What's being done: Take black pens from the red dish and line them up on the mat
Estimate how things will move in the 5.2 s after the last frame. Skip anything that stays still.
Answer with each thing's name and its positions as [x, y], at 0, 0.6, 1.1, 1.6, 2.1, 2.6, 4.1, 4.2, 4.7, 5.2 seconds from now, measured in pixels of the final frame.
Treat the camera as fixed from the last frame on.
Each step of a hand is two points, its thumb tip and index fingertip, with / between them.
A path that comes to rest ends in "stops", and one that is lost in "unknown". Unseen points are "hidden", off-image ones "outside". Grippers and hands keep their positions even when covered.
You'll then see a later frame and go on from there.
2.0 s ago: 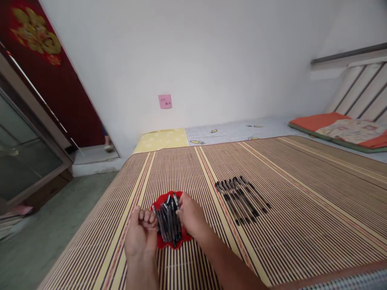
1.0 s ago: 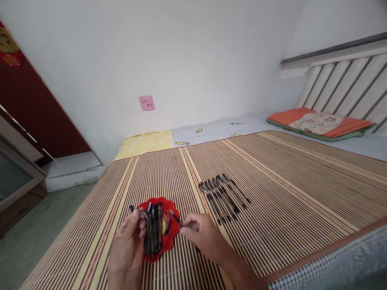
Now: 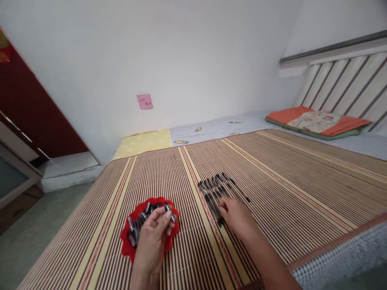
clear and black pen cap: [170, 213] [187, 218] [214, 173] [196, 187] stops
left hand: [171, 212]/[168, 210] [196, 221]/[188, 233] [158, 209]/[164, 208] [156, 209]/[162, 208] [154, 209]/[160, 209] [157, 208]/[162, 208] [155, 209]/[160, 209] [155, 209]/[159, 208] [153, 210]/[157, 208] [103, 225]/[105, 225]
right hand: [222, 208]/[222, 211] [189, 231]/[186, 218] [212, 177]/[214, 171] [198, 190]/[196, 187] [211, 186]/[209, 187] [201, 186]/[199, 186] [216, 225]/[209, 210] [217, 226]/[210, 210] [220, 226]/[210, 214] [183, 230]/[180, 235]

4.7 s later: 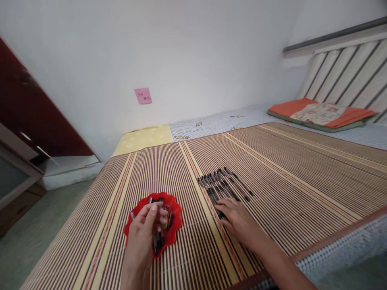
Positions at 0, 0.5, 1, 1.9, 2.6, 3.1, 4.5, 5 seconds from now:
black pen: hidden hidden [162, 219] [160, 221] [160, 234] [165, 232] [178, 220] [177, 226]
clear and black pen cap: hidden hidden hidden [150, 204] [153, 208] [154, 205] [164, 201] [164, 201]
left hand: [156, 205]/[160, 203] [105, 221]/[107, 221] [115, 216]/[117, 216] [142, 208]/[147, 204] [156, 211]/[159, 208] [159, 213]/[156, 206] [171, 209]/[167, 201] [170, 211]/[163, 205]
right hand: [223, 219]/[213, 208] [187, 225]/[184, 229] [162, 231]/[163, 225] [168, 234]/[162, 226] [160, 246]/[158, 239] [203, 211]/[197, 215] [178, 224]/[181, 233] [192, 209]/[194, 223]

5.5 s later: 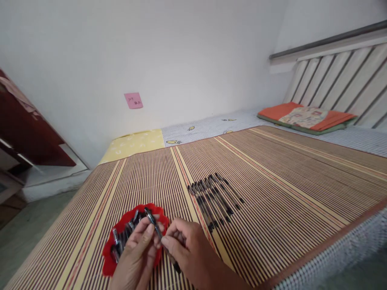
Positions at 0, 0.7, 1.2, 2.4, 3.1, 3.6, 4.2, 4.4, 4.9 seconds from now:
black pen: [163, 241] [165, 239] [162, 242] [159, 253] [198, 210] [198, 211] [200, 221] stops
clear and black pen cap: [150, 216] [153, 215] [150, 219] [129, 221] [143, 221] [156, 223] [176, 225] [201, 189] [186, 188]
left hand: [154, 228]/[150, 219] [156, 227]/[153, 218] [154, 227]/[146, 220] [131, 225]/[131, 223] [145, 224]/[143, 220] [158, 224]/[156, 220] [181, 237]/[176, 213] [152, 225]/[150, 211] [120, 227]/[124, 220]
right hand: [165, 240]/[167, 247] [165, 242]/[168, 246] [164, 251]/[169, 253] [163, 265]/[166, 265] [200, 213]/[200, 211] [193, 209]/[195, 213] [179, 222]/[181, 219] [199, 189]/[204, 189] [186, 191]/[184, 187]

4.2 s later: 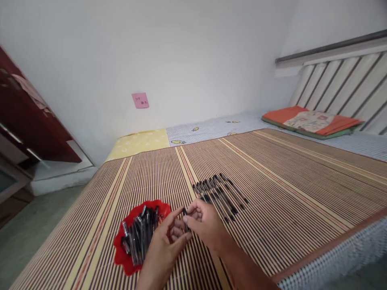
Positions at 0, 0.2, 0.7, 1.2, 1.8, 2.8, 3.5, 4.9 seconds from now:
black pen: hidden hidden hidden hidden [154, 226] [167, 252] [172, 255] [202, 218]
clear and black pen cap: [186, 218] [209, 186] [192, 186] [193, 192] stops
clear and black pen cap: hidden hidden hidden hidden hidden [157, 223] [141, 216] [178, 227]
left hand: [190, 230]/[184, 208] [163, 217]/[160, 205] [134, 217]/[136, 212] [118, 221]/[118, 219] [90, 231]/[96, 232] [158, 222]/[161, 224] [145, 215]/[143, 217] [182, 227]/[179, 219]
right hand: [188, 217]/[189, 213] [207, 187]/[211, 186] [192, 188]/[190, 185] [204, 186]/[208, 192] [157, 233]/[152, 235] [165, 250]/[165, 242] [174, 259]/[173, 256] [183, 226]/[180, 221]

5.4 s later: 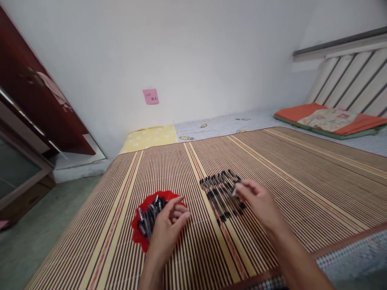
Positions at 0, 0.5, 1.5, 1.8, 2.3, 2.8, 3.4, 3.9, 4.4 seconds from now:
black pen: hidden hidden hidden [162, 213] [165, 214] [176, 232] [180, 235] [216, 206] [211, 205]
clear and black pen cap: [236, 189] [202, 183] [200, 186] stops
clear and black pen cap: hidden hidden hidden hidden [159, 200] [167, 209] [165, 209] [151, 204] [162, 204]
left hand: [189, 211]/[185, 198] [157, 202]/[157, 198] [131, 206]/[130, 204] [132, 205]/[131, 205] [141, 203]/[140, 202] [166, 205]/[167, 206] [161, 201]/[160, 205] [148, 201]/[150, 202] [161, 200]/[160, 203]
right hand: [236, 186]/[235, 187] [201, 180]/[201, 177] [184, 194]/[180, 195] [159, 226]/[163, 220] [166, 215]/[165, 217] [175, 229]/[174, 233] [176, 235]/[178, 237] [214, 198]/[213, 194] [209, 207]/[208, 202]

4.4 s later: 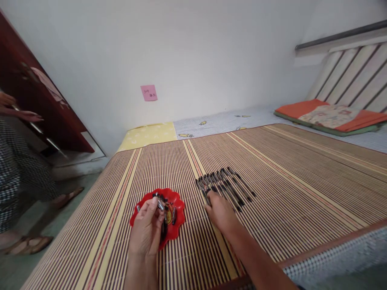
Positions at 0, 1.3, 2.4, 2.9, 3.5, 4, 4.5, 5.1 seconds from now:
black pen: [209, 202] [210, 203] [212, 209] [213, 209] [213, 210] [213, 210] stops
clear and black pen cap: [159, 202] [170, 205] stops
left hand: [158, 198]/[157, 202] [170, 201]/[170, 203] stops
right hand: [207, 205]/[207, 200] [210, 208]/[212, 210] [219, 197]/[223, 205] [224, 221]/[218, 216] [221, 226]/[215, 215] [217, 227]/[213, 214] [200, 187]/[197, 187] [203, 185]/[199, 181]

